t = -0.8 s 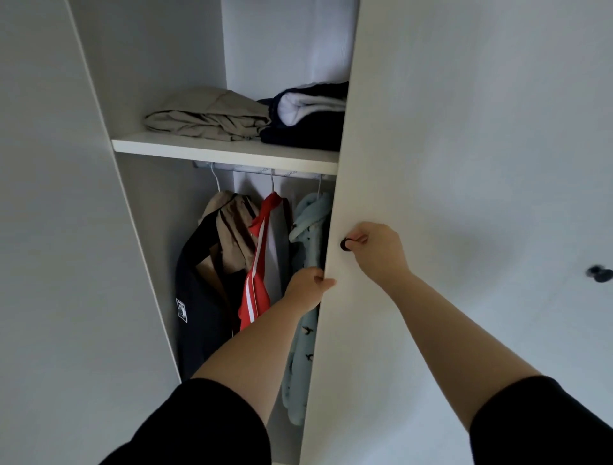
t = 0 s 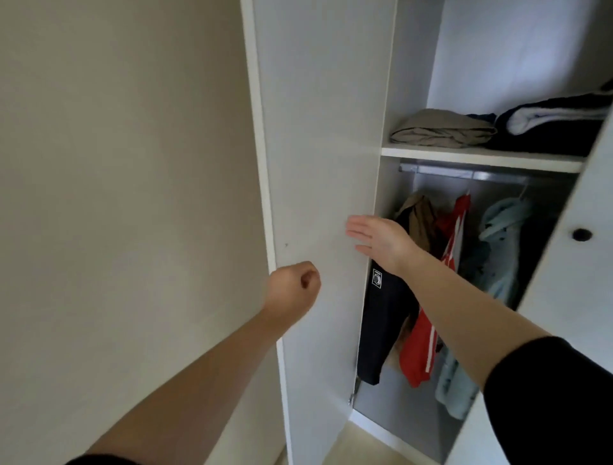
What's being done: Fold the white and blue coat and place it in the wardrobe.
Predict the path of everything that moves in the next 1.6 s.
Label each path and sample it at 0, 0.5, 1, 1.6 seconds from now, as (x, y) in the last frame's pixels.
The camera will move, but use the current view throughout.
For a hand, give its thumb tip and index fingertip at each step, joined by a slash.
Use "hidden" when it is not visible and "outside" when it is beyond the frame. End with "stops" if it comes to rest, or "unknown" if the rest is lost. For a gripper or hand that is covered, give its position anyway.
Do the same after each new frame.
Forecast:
white left-hinged wardrobe door with black knob: (321, 221) (337, 221) (431, 229) (446, 195)
left hand: (310, 276)/(317, 284) (284, 268)/(292, 247) (458, 266)/(455, 272) (518, 245)/(504, 256)
right hand: (357, 219)/(345, 221) (348, 195)/(326, 204) (516, 219)/(477, 230) (589, 228)/(582, 226)

